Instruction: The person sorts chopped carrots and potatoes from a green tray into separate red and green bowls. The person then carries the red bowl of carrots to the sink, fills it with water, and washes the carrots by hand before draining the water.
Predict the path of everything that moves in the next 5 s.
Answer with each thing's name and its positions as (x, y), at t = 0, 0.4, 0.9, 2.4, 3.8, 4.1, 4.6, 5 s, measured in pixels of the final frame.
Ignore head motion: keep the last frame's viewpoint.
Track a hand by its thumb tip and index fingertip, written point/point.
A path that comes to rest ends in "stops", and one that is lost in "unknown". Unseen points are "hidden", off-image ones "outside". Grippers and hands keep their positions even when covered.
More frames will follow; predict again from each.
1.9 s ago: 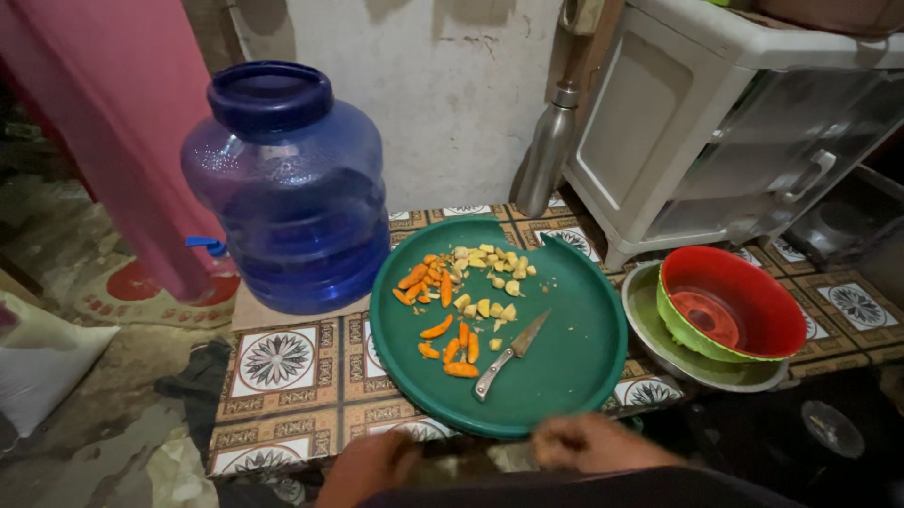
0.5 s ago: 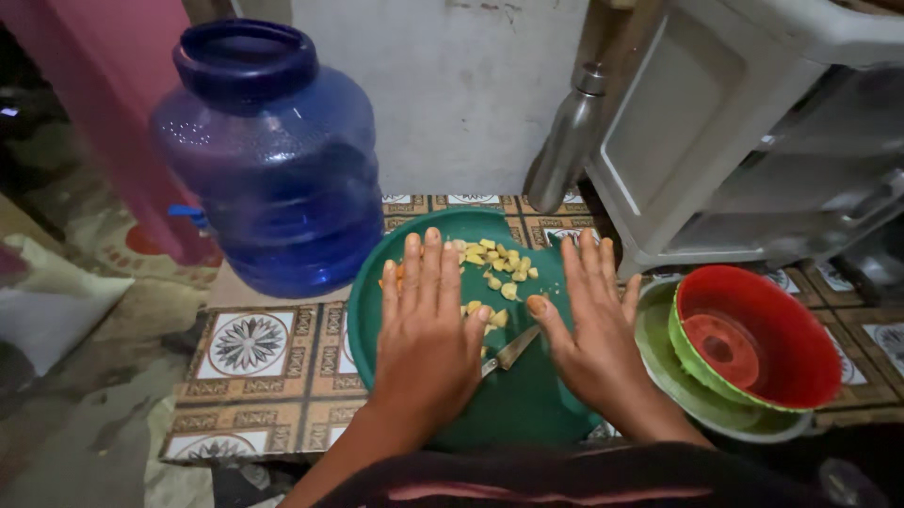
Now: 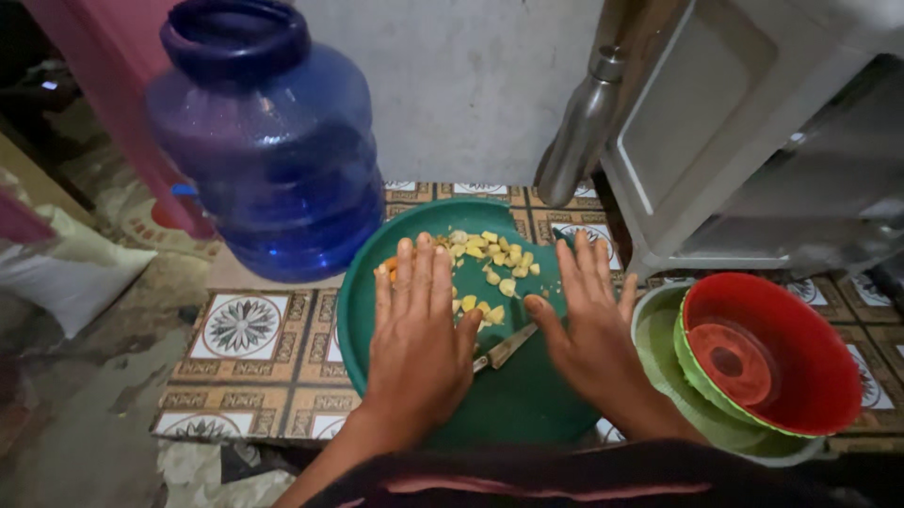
red plastic bowl: (770, 354) (770, 354) (770, 354) (770, 354) (794, 322) (769, 276) (489, 295) (295, 324)
left hand: (478, 313)/(439, 249) (460, 302)/(426, 239) (446, 303)/(415, 241) (500, 264)/(487, 243) (575, 364)/(575, 350) (601, 340)/(589, 351) (430, 293)/(460, 302) (232, 380)/(263, 363)
right hand: (532, 301)/(564, 244) (531, 302)/(564, 245) (515, 302)/(551, 249) (560, 264)/(566, 238) (788, 345)/(787, 321) (833, 295)/(826, 263) (557, 349)/(523, 328) (426, 351)/(438, 319)

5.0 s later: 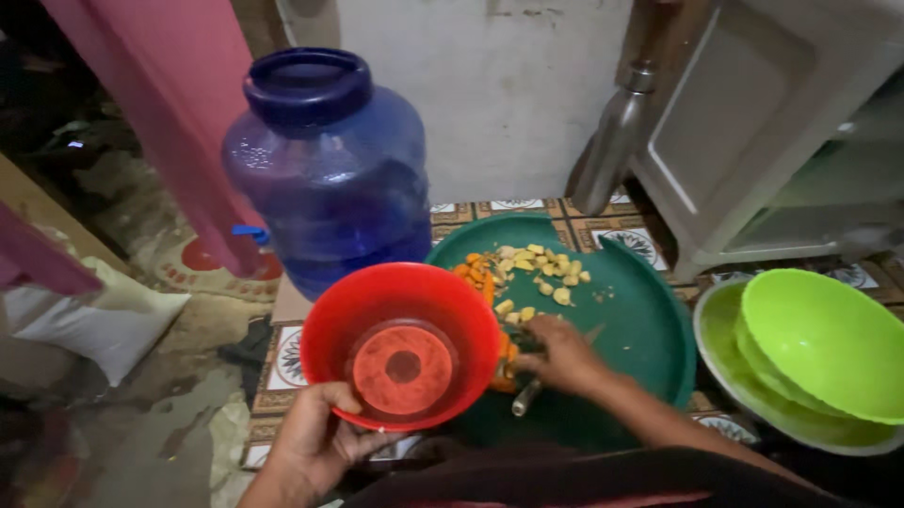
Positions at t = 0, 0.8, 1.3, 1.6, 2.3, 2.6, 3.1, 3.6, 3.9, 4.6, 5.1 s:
red plastic bowl: (401, 346) (372, 357) (328, 362) (311, 394) (286, 394) (297, 392) (310, 389) (288, 381) (283, 382) (291, 382) (293, 388)
first handful of carrot pieces: hidden (522, 363) (521, 332) (389, 345) (348, 419) stops
curved carrot piece: (493, 332) (493, 332) (493, 332) (493, 332) (493, 332) (493, 332) (489, 331) (462, 299) (385, 318) (345, 392) (345, 392)
left hand: (352, 405)/(375, 386) (340, 407)/(364, 389) (300, 423)/(322, 392) (280, 454)/(300, 422) (267, 407)/(236, 358) (323, 394)/(297, 359) (306, 393)/(288, 354) (290, 389)/(275, 346) (286, 389)/(273, 343) (289, 391)/(273, 345) (290, 387)/(263, 333)
right hand: (516, 364)/(520, 331) (519, 368)/(521, 351) (533, 308)/(517, 313) (393, 344)/(382, 339) (428, 335)/(424, 330) (450, 373)/(446, 361) (490, 349)/(489, 326) (462, 323)/(464, 308) (376, 323)/(374, 314) (498, 373)/(492, 360) (500, 359)/(517, 346)

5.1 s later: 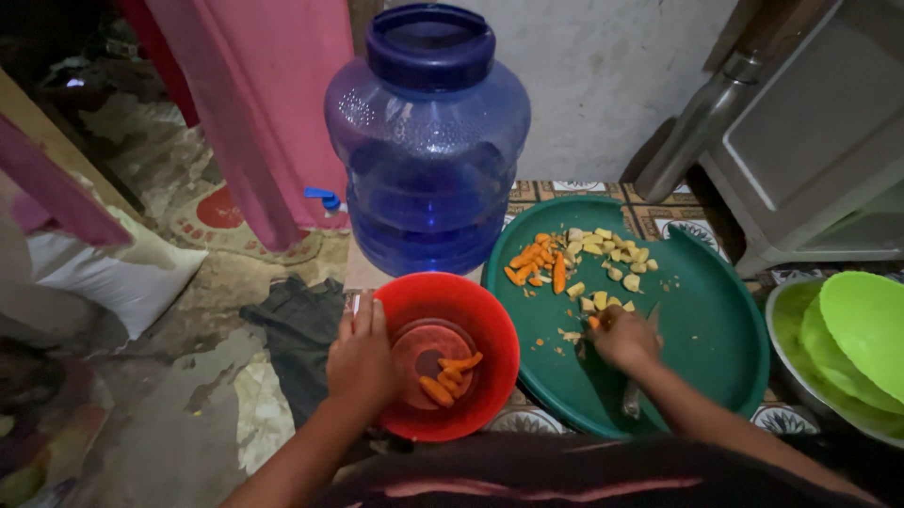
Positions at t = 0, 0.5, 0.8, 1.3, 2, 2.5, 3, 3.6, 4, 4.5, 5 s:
red plastic bowl: (439, 356) (441, 353) (439, 353) (445, 353) (444, 350) (444, 352) (442, 352) (446, 351) (447, 349) (443, 349) (433, 337)
second handful of carrot pieces: (597, 322) (567, 294) (488, 327) (473, 357) (473, 357) (473, 357) hidden hidden hidden hidden hidden
third handful of carrot pieces: (524, 262) (524, 262) (524, 262) (524, 262) (511, 280) (528, 305) (461, 332) hidden hidden hidden hidden
fourth handful of carrot pieces: (559, 272) (559, 272) (559, 272) (559, 272) (559, 272) (559, 272) (559, 272) (560, 262) (546, 263) (533, 258) (452, 321)
left hand: (402, 353)/(374, 298) (400, 358)/(376, 297) (398, 352)/(379, 295) (407, 350)/(377, 295) (403, 354)/(374, 294) (396, 352)/(375, 294) (399, 355)/(378, 293) (409, 346)/(373, 292) (399, 350)/(369, 291) (376, 353)/(364, 287) (370, 342)/(364, 279)
right hand: (590, 335)/(604, 323) (560, 302)/(570, 285) (488, 338)/(485, 319) (535, 296)/(542, 281) (508, 296)/(514, 270) (527, 309)/(531, 291) (451, 337)/(451, 319) (550, 292)/(550, 278) (530, 302)/(537, 273) (526, 272)/(536, 261) (452, 335)/(449, 309)

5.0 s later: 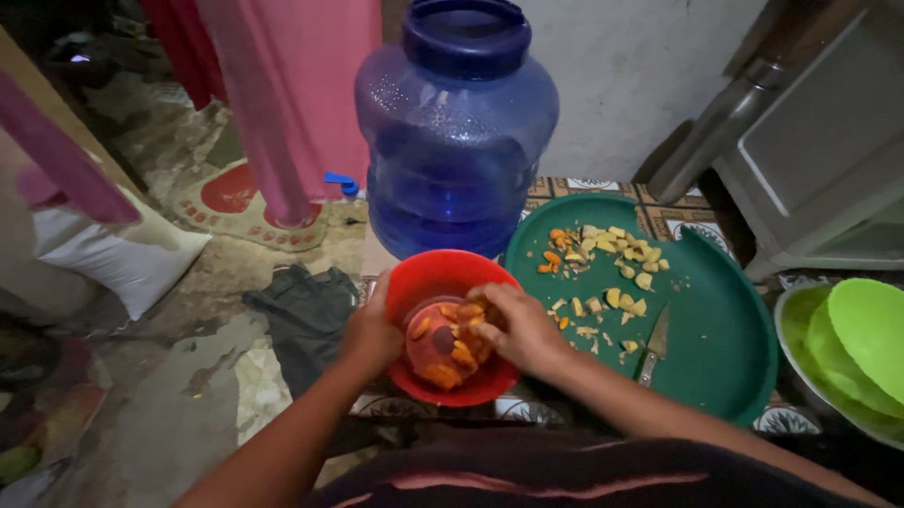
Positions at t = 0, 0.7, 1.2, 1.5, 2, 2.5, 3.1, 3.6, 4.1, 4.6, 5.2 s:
red plastic bowl: (452, 327) (449, 323) (460, 322) (466, 320) (485, 318) stops
fourth handful of carrot pieces: (470, 312) (439, 311) stops
left hand: (390, 330)/(385, 268) (392, 319)/(362, 276) (396, 329)/(372, 300) (422, 349)/(384, 320) (501, 388)/(409, 347) (502, 386)/(411, 344) (506, 390)/(412, 346) stops
right hand: (476, 324)/(474, 299) (550, 335)/(552, 325) (562, 304)/(570, 297) (534, 315)/(534, 295) (555, 276)/(546, 252) (577, 286)/(576, 271) (542, 280)/(531, 266) (574, 249)/(569, 228) (578, 267)/(565, 244) (592, 255)/(586, 260) (562, 269)/(551, 266)

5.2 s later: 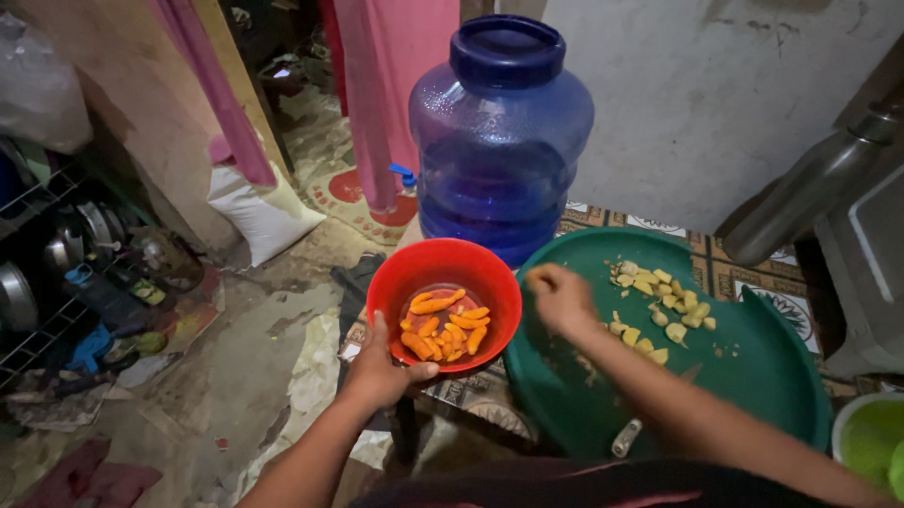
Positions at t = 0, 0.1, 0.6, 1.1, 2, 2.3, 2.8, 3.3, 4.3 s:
left hand: (436, 372)/(371, 312) (436, 372)/(371, 311) (435, 372)/(371, 310) (437, 374)/(372, 313) (439, 375)/(374, 316) (441, 373)/(377, 315) (442, 375)/(377, 315) (441, 375)/(376, 315) (409, 363)/(401, 333)
right hand: (536, 282)/(529, 277) (570, 291)/(563, 289) (579, 310)/(582, 311) (555, 318)/(551, 307) (541, 301)/(543, 294) (499, 300)/(497, 289) (586, 349)/(586, 337) (549, 294)/(546, 288) (564, 353)/(556, 358)

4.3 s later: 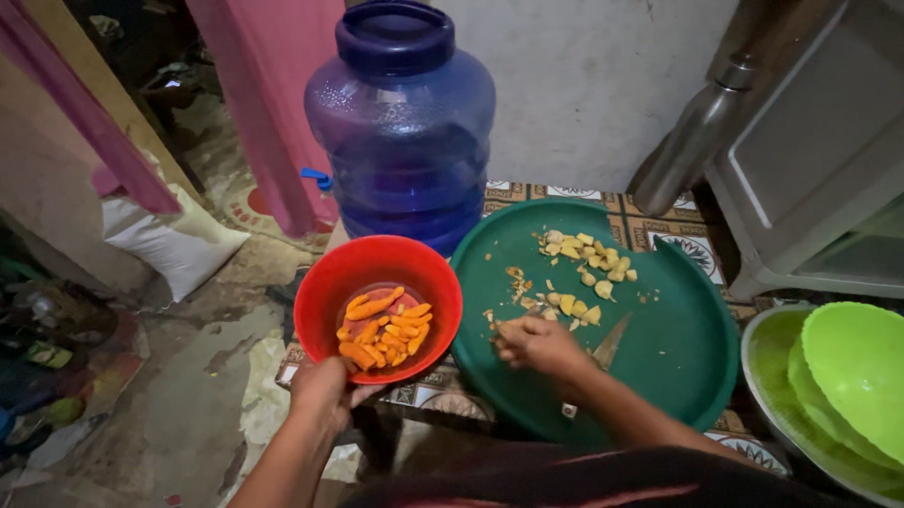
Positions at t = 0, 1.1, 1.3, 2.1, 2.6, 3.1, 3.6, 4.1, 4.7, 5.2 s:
red plastic bowl: (379, 309) (505, 286) (484, 280) (466, 284) (569, 296) (700, 270) (710, 240) (714, 251) stops
lime green plastic bowl: (852, 381) (852, 381) (852, 381) (852, 381) (852, 381) (852, 381) (852, 381) (852, 381) outside (527, 269)
round dark green tray: (595, 323) (595, 323) (595, 323) (595, 323) (595, 323) (590, 327) (551, 367) (555, 361) (578, 380) (578, 380)
left hand: (352, 367)/(340, 338) (464, 313)/(472, 282) (434, 307)/(441, 278) (424, 305)/(432, 279) (452, 289)/(416, 279) (464, 345)/(459, 340) (400, 370)/(399, 370) (405, 366)/(388, 358) (587, 301)/(571, 291) (491, 326)/(493, 291)
right hand: (503, 327)/(497, 334) (545, 272)/(546, 272) (605, 252)/(609, 255) (535, 287)/(534, 286) (624, 335)/(615, 339) (739, 313)/(719, 310) (724, 272)/(716, 253) (735, 288)/(752, 289) outside (612, 338)/(604, 310)

